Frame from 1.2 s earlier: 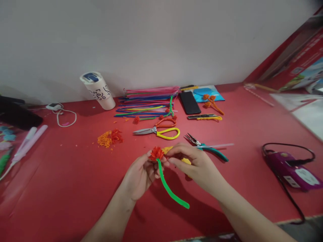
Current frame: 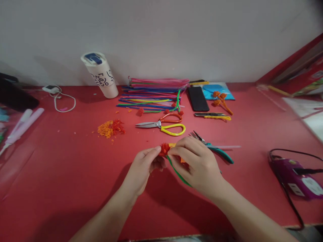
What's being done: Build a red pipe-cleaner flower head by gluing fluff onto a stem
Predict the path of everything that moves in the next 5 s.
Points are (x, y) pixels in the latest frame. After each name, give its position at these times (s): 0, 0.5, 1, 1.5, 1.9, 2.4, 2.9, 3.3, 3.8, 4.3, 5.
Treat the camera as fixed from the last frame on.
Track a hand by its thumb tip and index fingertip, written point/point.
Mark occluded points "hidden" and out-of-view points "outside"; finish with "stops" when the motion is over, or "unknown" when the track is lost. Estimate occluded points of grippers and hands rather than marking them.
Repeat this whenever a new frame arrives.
red pipe-cleaner flower with green stem: (165, 150) (167, 151) (170, 156) (169, 155) (166, 154) (165, 151) stops
left hand: (162, 147)/(166, 159) (166, 155)/(164, 148) (169, 163)/(165, 148) (169, 163)/(165, 147) (167, 162)/(166, 147) (164, 157)/(164, 145) (163, 155)/(164, 145) stops
right hand: (173, 153)/(169, 159) (182, 155)/(182, 161) (181, 158)/(180, 166) (180, 156)/(179, 163) (178, 154)/(176, 160) (175, 153)/(175, 158) (174, 150)/(174, 155) stops

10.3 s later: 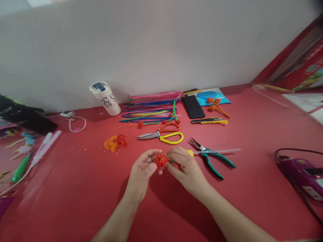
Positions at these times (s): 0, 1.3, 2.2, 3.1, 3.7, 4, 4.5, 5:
red pipe-cleaner flower with green stem: (160, 161) (135, 140) (150, 157) (159, 166) (169, 178) stops
teal-handled needle-nose pliers: (207, 153) (207, 153) hidden (224, 161) (184, 156) (185, 159) (185, 159) (184, 157)
left hand: (158, 163)/(161, 153) (137, 148)/(138, 148) (153, 162)/(153, 159) (162, 170)/(162, 172) (175, 183)/(173, 184) (171, 178)/(172, 184) (173, 180)/(171, 183) (174, 181)/(173, 185)
right hand: (166, 162)/(164, 166) (186, 156)/(181, 156) unknown

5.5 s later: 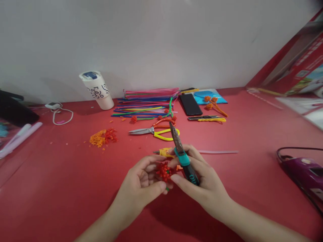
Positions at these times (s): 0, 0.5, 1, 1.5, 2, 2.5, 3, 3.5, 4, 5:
red pipe-cleaner flower with green stem: (165, 172) (149, 144) (139, 118) (141, 152) (136, 157) (140, 159) (138, 160) (141, 161) (140, 158) (142, 161)
teal-handled needle-nose pliers: (183, 158) (195, 143) (200, 135) (192, 156) (182, 166) (182, 167) (185, 166) (186, 165) (187, 163) (185, 166)
left hand: (168, 183)/(165, 162) (152, 148)/(148, 135) (135, 117)/(134, 110) (141, 150)/(138, 144) (136, 157)/(135, 148) (140, 158)/(139, 150) (144, 165)/(142, 152) (144, 162)/(143, 155) (142, 161)/(138, 151) (144, 162)/(143, 152)
right hand: (174, 173)/(169, 169) (190, 154)/(187, 161) (199, 148)/(197, 147) (191, 167)/(192, 167) (185, 172)/(184, 173) (186, 169)/(182, 171) (187, 172)/(184, 173) (193, 174)/(189, 173) (190, 165)/(189, 167) (189, 168)/(189, 172)

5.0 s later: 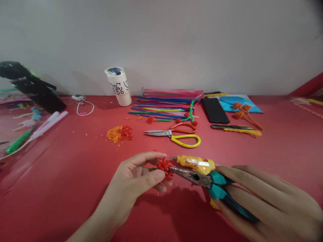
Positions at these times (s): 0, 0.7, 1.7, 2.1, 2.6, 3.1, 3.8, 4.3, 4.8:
left hand: (167, 170)/(165, 158) (173, 178)/(169, 164) (167, 176)/(164, 160) (166, 175)/(169, 157) (167, 177)/(164, 156) (167, 173)/(161, 161) (162, 165)/(161, 158) (164, 164)/(165, 161) (164, 165)/(167, 160)
right hand: (222, 188)/(220, 192) (225, 195)/(217, 195) (222, 191)/(219, 191) (220, 191)/(217, 194) (223, 191)/(218, 192) (224, 191)/(217, 192) (220, 184)/(219, 185) (222, 191)/(219, 195) (222, 192)/(214, 192)

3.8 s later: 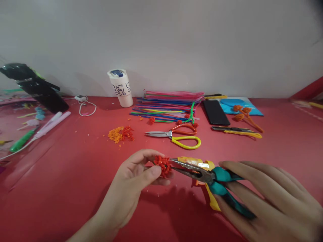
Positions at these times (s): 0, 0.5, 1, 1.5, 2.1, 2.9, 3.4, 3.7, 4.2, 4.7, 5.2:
teal-handled needle-nose pliers: (218, 180) (216, 186) (215, 186) (218, 186) (217, 185) (216, 185) (217, 184) (215, 182) (218, 184) (212, 187) (212, 187)
left hand: (163, 165)/(161, 158) (164, 164)/(165, 161) (164, 165)/(168, 160) (171, 177)/(168, 160) (163, 168)/(159, 160) (163, 167)/(165, 159) (165, 166)/(165, 163) (166, 166)/(165, 163) (157, 155)/(161, 155) (161, 160)/(164, 161) (162, 160)/(163, 161)
right hand: (219, 184)/(218, 186) (221, 192)/(218, 195) (221, 192)/(213, 193) (223, 200)/(221, 198) (221, 192)/(219, 192) (223, 192)/(214, 191) (227, 197)/(217, 196) (227, 196)/(218, 195) (221, 190)/(216, 191) (220, 194)/(213, 196) (221, 196)/(211, 192)

